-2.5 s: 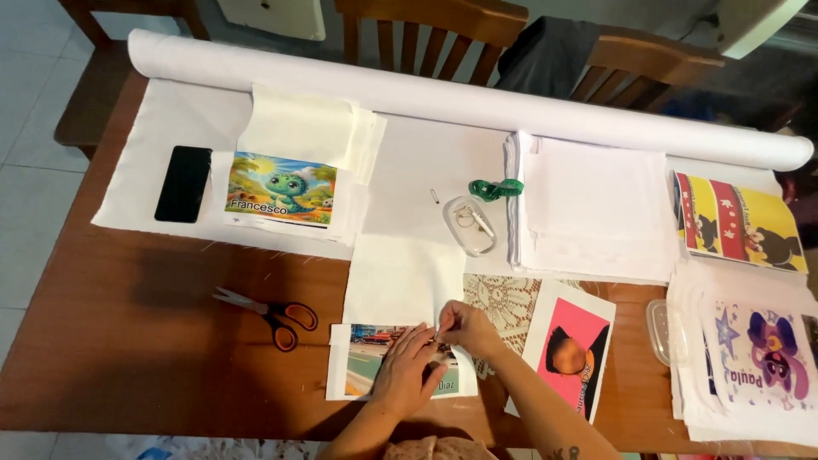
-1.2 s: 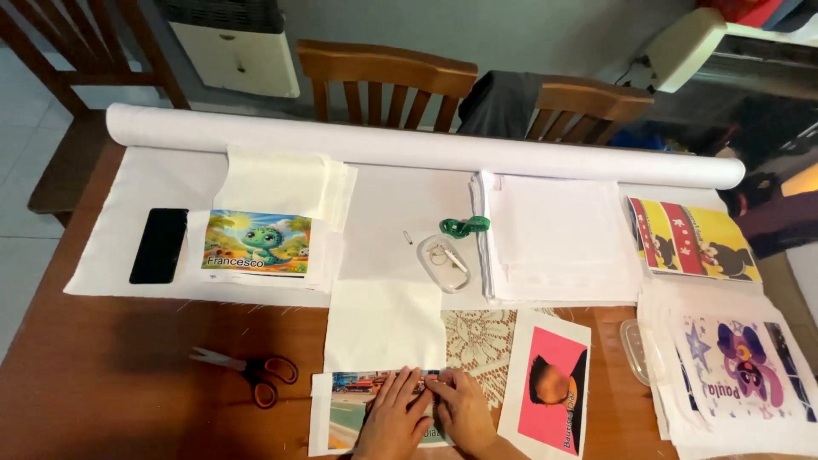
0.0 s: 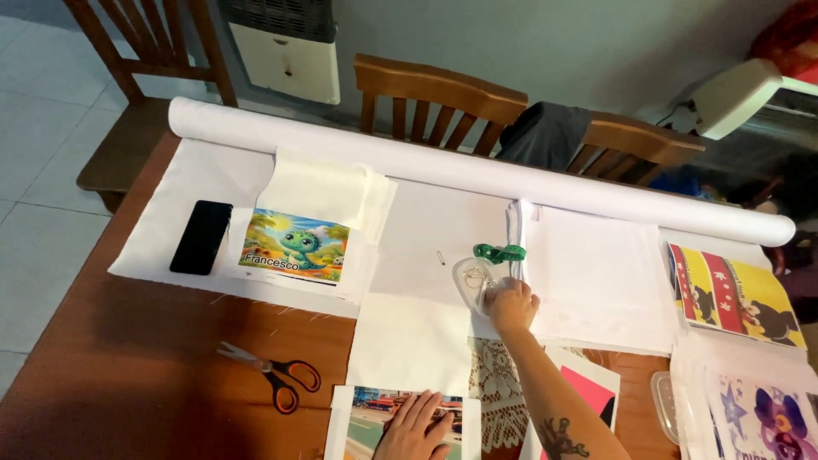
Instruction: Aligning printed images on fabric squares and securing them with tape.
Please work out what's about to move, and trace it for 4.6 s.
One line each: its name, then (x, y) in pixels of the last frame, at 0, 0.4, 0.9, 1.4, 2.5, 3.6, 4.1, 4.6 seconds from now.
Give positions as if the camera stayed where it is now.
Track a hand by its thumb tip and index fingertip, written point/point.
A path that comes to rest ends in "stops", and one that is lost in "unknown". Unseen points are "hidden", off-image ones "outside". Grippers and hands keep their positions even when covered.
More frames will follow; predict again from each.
left hand: (450, 443)/(453, 412) (448, 444)/(453, 414) (436, 399)/(433, 379) (406, 371)/(410, 373) (378, 443)/(379, 443) outside/(352, 458) outside outside
right hand: (487, 297)/(500, 289) (503, 293)/(505, 290) (448, 371)/(454, 364) (431, 390)/(429, 377) (390, 436)/(392, 432) (379, 442)/(370, 431) (383, 451)/(376, 450) (370, 446)/(367, 444)

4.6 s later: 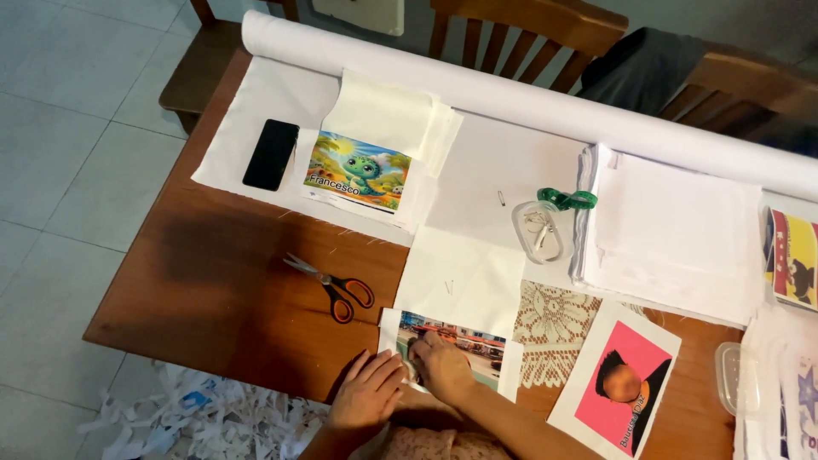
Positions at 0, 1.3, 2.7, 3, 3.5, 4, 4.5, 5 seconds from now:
left hand: (401, 389)/(406, 371) (429, 410)/(427, 359) (469, 405)/(473, 376) (467, 405)/(473, 378) (466, 404)/(472, 377) (467, 406)/(473, 378) (468, 406)/(472, 379) (464, 409)/(474, 385)
right hand: (417, 358)/(414, 356) (445, 289)/(450, 290) (492, 370)/(488, 364) (493, 368)/(488, 365) (485, 378)/(481, 368) (486, 380)/(480, 368) (479, 394)/(479, 374) (483, 376)/(480, 378)

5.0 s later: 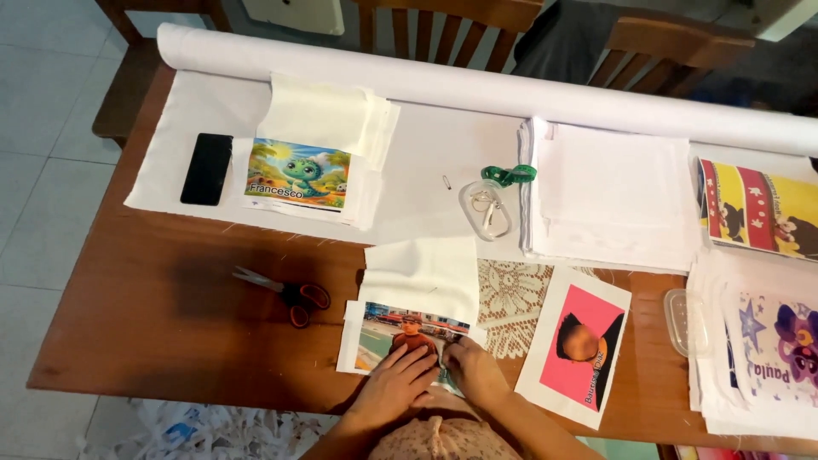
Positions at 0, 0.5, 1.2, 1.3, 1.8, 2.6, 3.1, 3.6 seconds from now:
street photo print of a person in a dark red shirt: (413, 345) (413, 344) (409, 352) (408, 354) (406, 355) (411, 357) (417, 350) (364, 212)
cream fabric rectangle: (418, 302) (418, 303) (414, 307) (414, 307) (414, 307) (417, 310) (424, 309) (368, 272)
left hand: (433, 394)/(440, 369) (428, 388)/(439, 370) (435, 397)/(437, 369) (429, 392)/(437, 372) (417, 389)/(434, 379) (364, 350)/(331, 327) (376, 358)/(363, 355) (311, 223)/(311, 207)
right hand: (451, 359)/(448, 361) (448, 360)/(446, 363) (425, 292)/(434, 291) (425, 289)/(432, 295) (432, 294)/(432, 295) (487, 274)/(501, 278) unknown

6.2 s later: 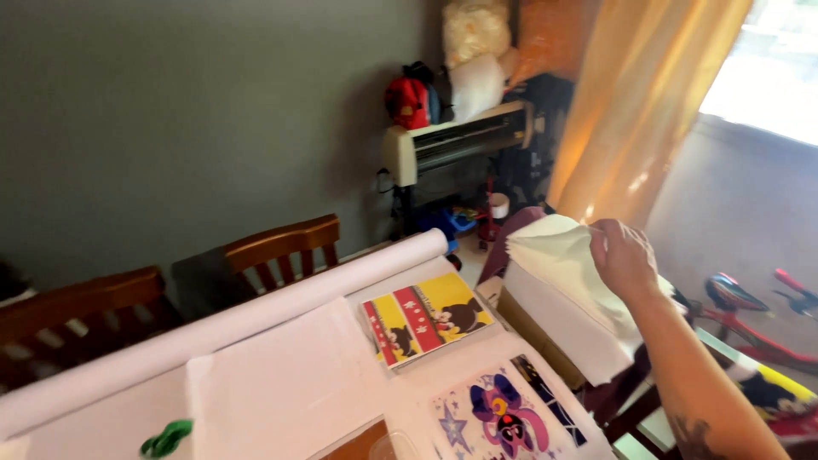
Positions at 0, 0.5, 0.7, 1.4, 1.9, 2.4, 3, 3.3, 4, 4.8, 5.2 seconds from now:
cream fabric rectangle: (573, 266) (443, 376) (370, 439) outside outside outside outside stops

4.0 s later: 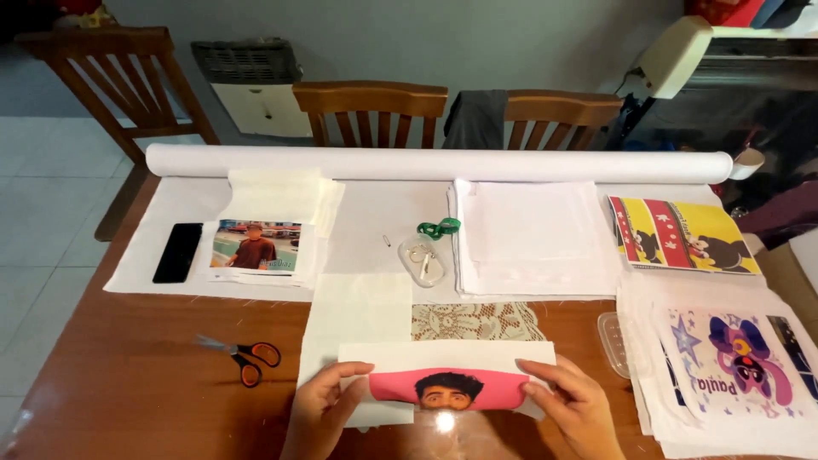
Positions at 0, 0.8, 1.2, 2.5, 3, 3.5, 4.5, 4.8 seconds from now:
pink portrait print: (446, 383) (392, 369) (366, 356) (336, 417) (346, 392) stops
left hand: (364, 381)/(370, 372) (316, 362)/(318, 340) (296, 347)/(295, 340) (283, 424)/(285, 422) (302, 371)/(309, 375) (309, 363)/(310, 364) stops
right hand: (528, 386)/(522, 365) (496, 379)/(496, 354) (477, 370)/(473, 347) (426, 413)/(421, 410) (407, 364)/(409, 370) (405, 362)/(408, 361) stops

